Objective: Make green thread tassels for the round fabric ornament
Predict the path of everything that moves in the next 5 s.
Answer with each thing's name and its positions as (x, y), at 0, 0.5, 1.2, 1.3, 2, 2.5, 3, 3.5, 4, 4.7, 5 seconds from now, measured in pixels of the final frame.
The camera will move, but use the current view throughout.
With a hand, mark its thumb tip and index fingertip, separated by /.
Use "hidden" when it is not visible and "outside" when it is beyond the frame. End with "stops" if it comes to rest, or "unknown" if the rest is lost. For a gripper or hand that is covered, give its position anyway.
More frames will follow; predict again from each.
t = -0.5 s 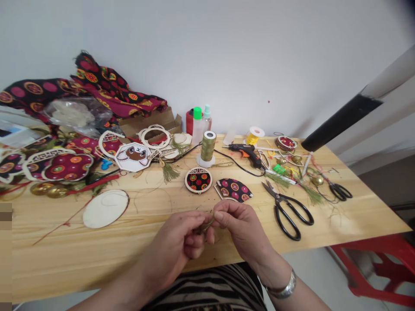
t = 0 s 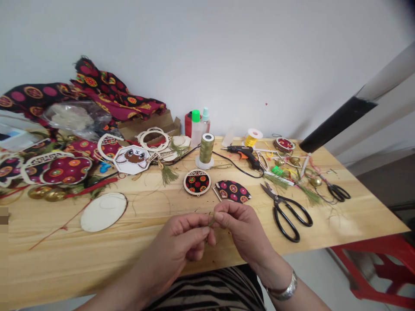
left hand: (214, 229)/(219, 236) (209, 216)/(223, 218) (210, 214)/(215, 228) (210, 215)/(214, 230) (209, 217)/(215, 233) (211, 219)/(215, 238) (211, 219)/(216, 235) (212, 219)/(216, 237) (212, 220)/(214, 236) (207, 217)/(209, 236) (208, 217)/(211, 233)
right hand: (214, 214)/(216, 221) (218, 210)/(220, 216) (229, 204)/(229, 206) (224, 210)/(225, 213) (216, 216)/(214, 219) (223, 210)/(223, 219) (217, 218)/(215, 221) (224, 212)/(221, 221) (225, 207)/(222, 213) (219, 216)/(220, 218) (221, 214)/(219, 216)

